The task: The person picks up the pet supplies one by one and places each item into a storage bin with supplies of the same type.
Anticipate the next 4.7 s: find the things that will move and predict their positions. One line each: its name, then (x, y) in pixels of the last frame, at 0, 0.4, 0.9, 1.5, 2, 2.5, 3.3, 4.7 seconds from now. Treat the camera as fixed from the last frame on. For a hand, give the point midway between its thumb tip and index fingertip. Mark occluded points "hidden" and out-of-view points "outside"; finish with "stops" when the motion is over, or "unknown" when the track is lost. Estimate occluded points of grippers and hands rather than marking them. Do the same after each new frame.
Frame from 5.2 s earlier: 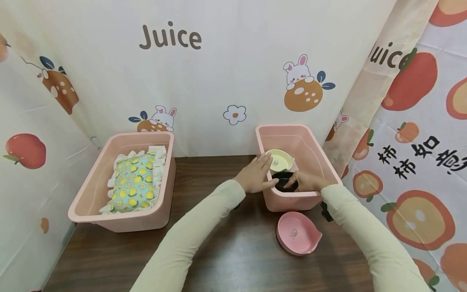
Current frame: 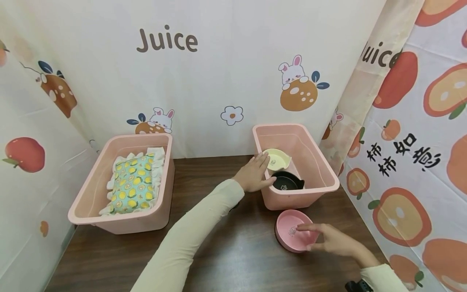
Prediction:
pink pet bowl: (296, 231) (296, 231) (296, 231) (296, 231) (295, 231) (295, 231) (294, 234) (312, 191)
right hand: (302, 241) (296, 252) (293, 254) (290, 250) (290, 250) (291, 251) (292, 256) (311, 216)

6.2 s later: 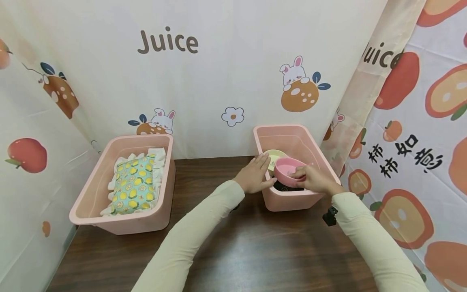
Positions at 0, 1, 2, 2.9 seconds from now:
pink pet bowl: (290, 173) (287, 180) stops
right hand: (291, 182) (291, 189) (293, 192) (293, 192)

